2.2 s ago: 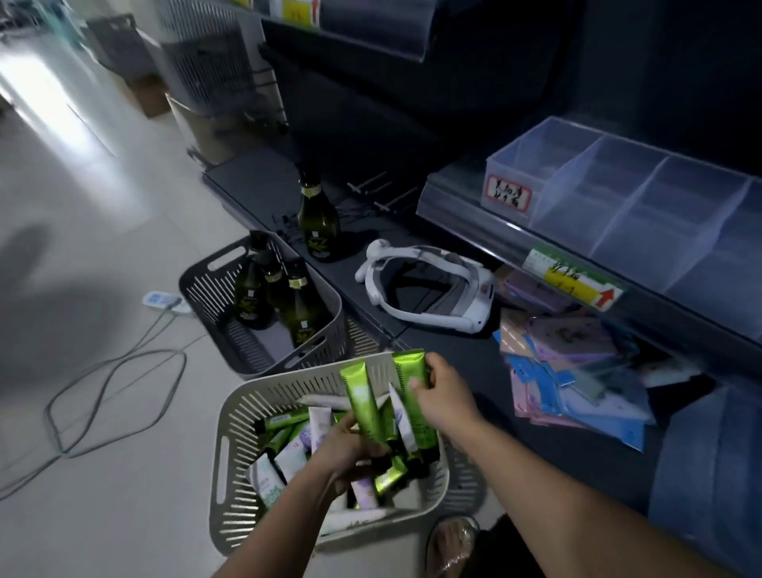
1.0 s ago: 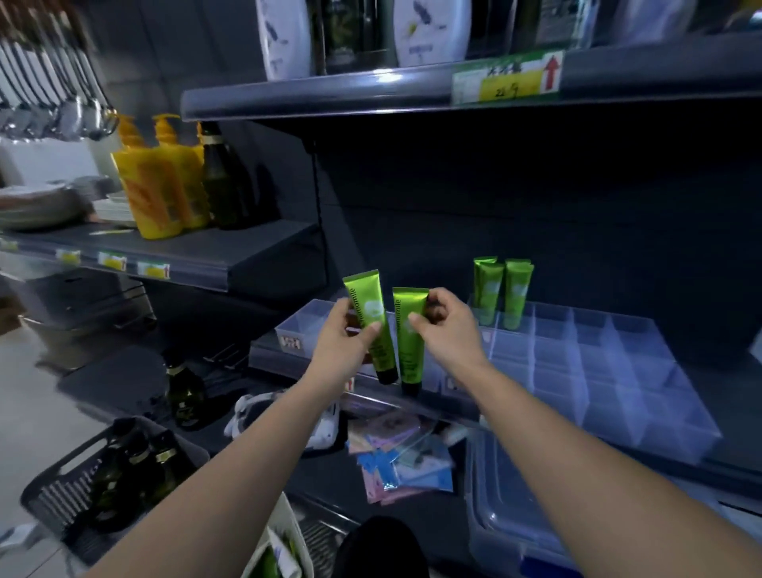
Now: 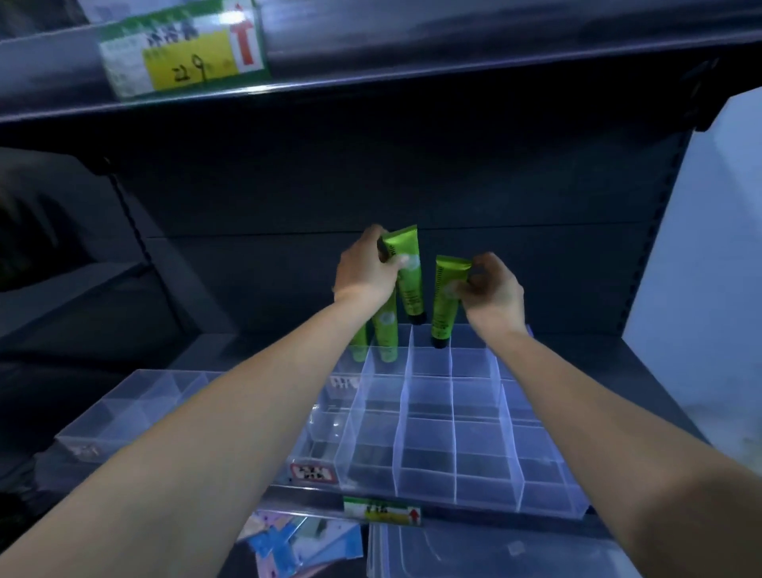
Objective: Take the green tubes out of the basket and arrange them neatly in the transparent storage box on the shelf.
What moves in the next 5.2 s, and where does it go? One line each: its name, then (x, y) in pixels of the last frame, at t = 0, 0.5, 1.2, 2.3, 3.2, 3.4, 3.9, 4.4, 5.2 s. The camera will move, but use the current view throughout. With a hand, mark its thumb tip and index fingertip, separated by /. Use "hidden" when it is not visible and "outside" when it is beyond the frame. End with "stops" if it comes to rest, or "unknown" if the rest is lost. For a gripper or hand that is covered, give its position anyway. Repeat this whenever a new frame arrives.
green tube with black cap: (408, 272) (423, 285) (427, 306) (419, 313) stops
green tube with black cap: (445, 300) (442, 308) (437, 323) stops
left hand: (405, 249)/(389, 235) (423, 257)/(416, 255) (424, 280)/(421, 285) (409, 270)/(410, 254) outside/(21, 540) outside outside outside outside
right hand: (456, 285)/(462, 274) (457, 292)/(451, 283) (446, 302)/(444, 298) (440, 298)/(446, 276) (96, 577)/(116, 522) outside outside outside outside

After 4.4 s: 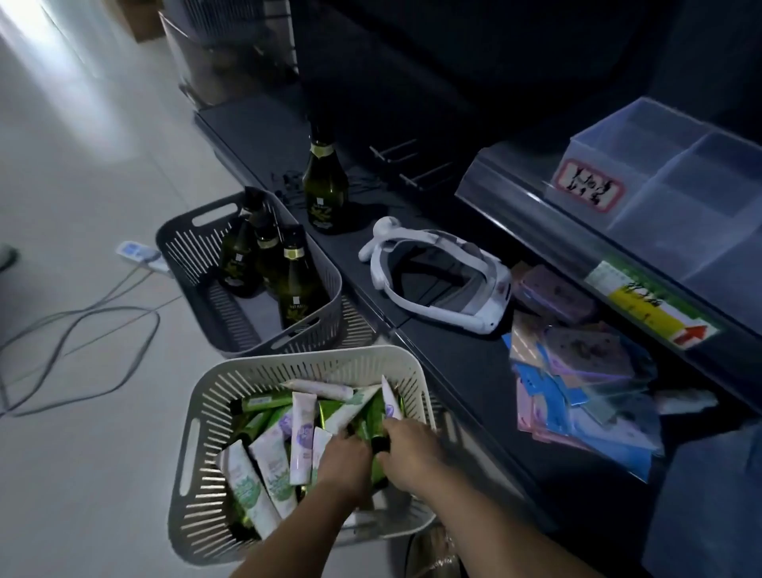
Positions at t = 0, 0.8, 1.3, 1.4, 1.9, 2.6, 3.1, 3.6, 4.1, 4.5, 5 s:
green tube with black cap: hidden (370, 407) (390, 394) (391, 396) (395, 399) (517, 388) outside hidden hidden hidden hidden
green tube with black cap: hidden hidden hidden hidden (377, 462) (507, 448) hidden hidden hidden hidden hidden
left hand: (363, 459)/(360, 452) (360, 428)/(365, 435) (374, 463)/(372, 449) (377, 465)/(375, 444) (373, 445)/(378, 437) (467, 354)/(479, 359) outside unknown
right hand: (378, 449)/(384, 435) (386, 406)/(377, 420) (388, 384)/(390, 387) (390, 384)/(392, 374) (398, 384)/(399, 386) (540, 366)/(548, 338) outside unknown

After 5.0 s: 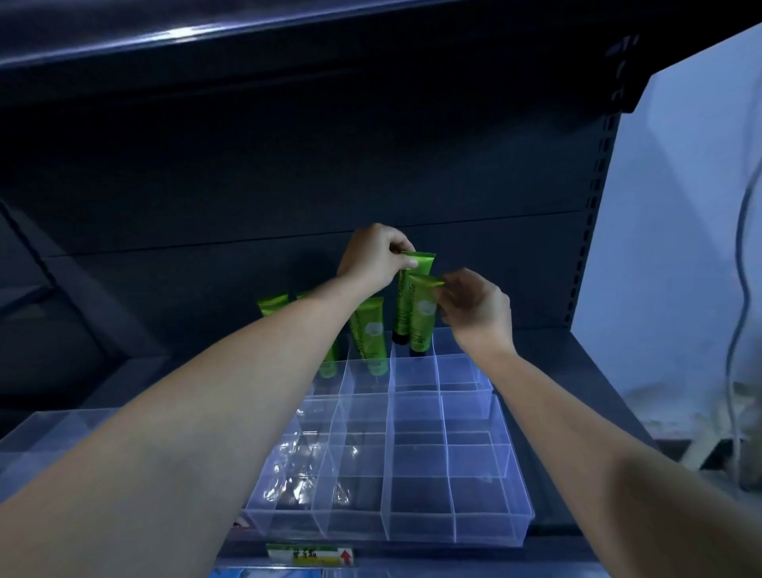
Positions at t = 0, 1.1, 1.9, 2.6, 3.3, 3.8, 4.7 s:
green tube with black cap: (423, 315) (413, 333) (399, 329) stops
green tube with black cap: (408, 296) (407, 292) (385, 304) (360, 319) stops
left hand: (416, 261)/(413, 256) (394, 283)/(401, 278) (310, 303)/(317, 289) outside outside outside outside
right hand: (441, 289)/(435, 289) (430, 300)/(423, 297) (368, 315)/(377, 280) outside outside outside outside

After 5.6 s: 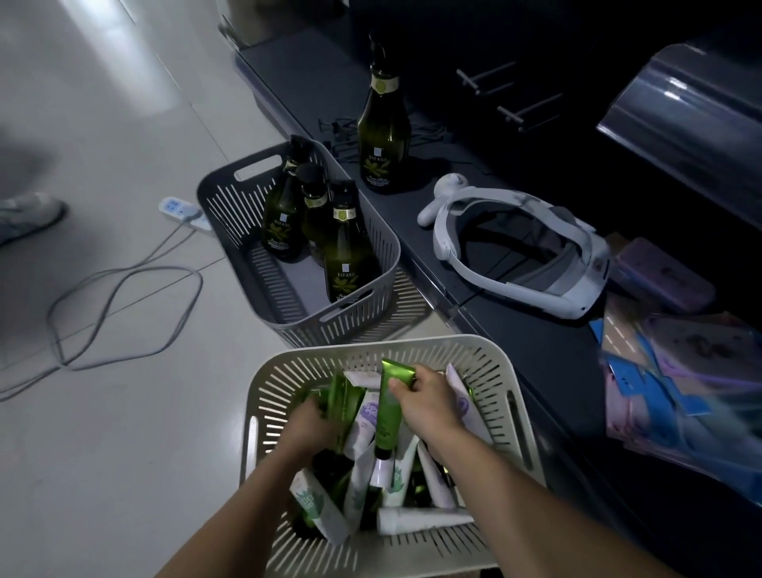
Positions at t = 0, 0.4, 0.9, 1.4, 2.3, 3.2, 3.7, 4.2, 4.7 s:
green tube with black cap: (391, 408) (409, 405) (653, 450) hidden hidden hidden hidden hidden hidden
green tube with black cap: (337, 405) (344, 417) (489, 379) hidden hidden hidden hidden hidden hidden
left hand: (343, 419)/(337, 411) (345, 425)/(362, 403) (501, 347)/(522, 334) unknown
right hand: (391, 375)/(394, 381) (414, 363)/(413, 373) (609, 348)/(643, 377) unknown

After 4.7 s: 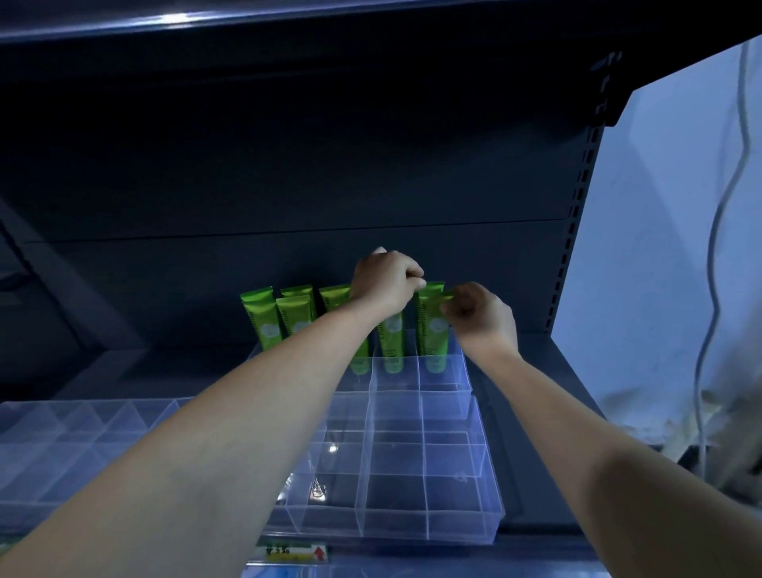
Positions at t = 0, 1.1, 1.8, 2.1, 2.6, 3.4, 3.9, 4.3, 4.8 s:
left hand: (423, 274)/(422, 274) outside outside outside outside outside outside outside outside
right hand: (448, 303)/(449, 298) outside outside outside outside outside outside outside outside

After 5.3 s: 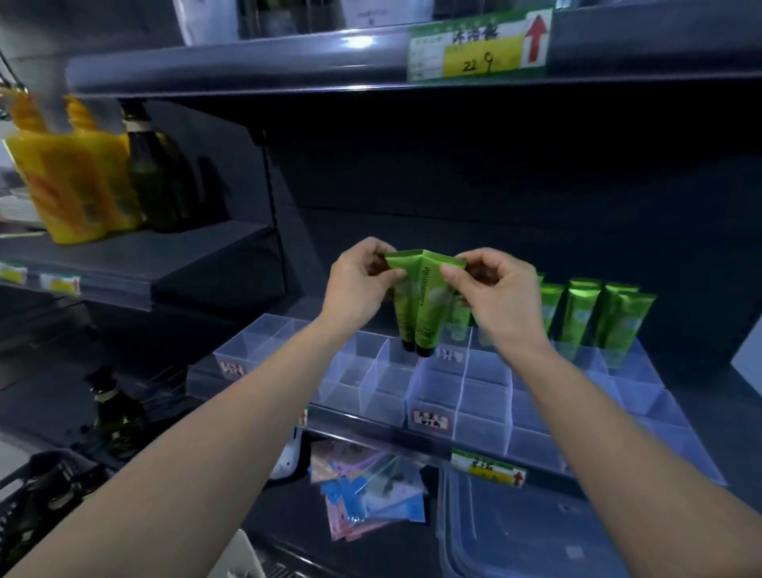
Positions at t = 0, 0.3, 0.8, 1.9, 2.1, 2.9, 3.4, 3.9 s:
green tube with black cap: (433, 301) (461, 291) (467, 301) (460, 318) (456, 318) (456, 318) hidden hidden
green tube with black cap: (406, 298) (438, 289) (445, 307) (443, 311) (442, 312) (442, 312) hidden hidden
left hand: (398, 274)/(396, 263) (435, 266)/(436, 258) (442, 288)/(444, 282) (430, 294)/(434, 276) (404, 295)/(406, 278) (97, 556)/(107, 539) outside outside
right hand: (439, 267)/(447, 264) (466, 260)/(474, 255) (474, 271)/(481, 267) (474, 293)/(482, 283) (454, 300)/(462, 285) (154, 545)/(169, 509) outside outside

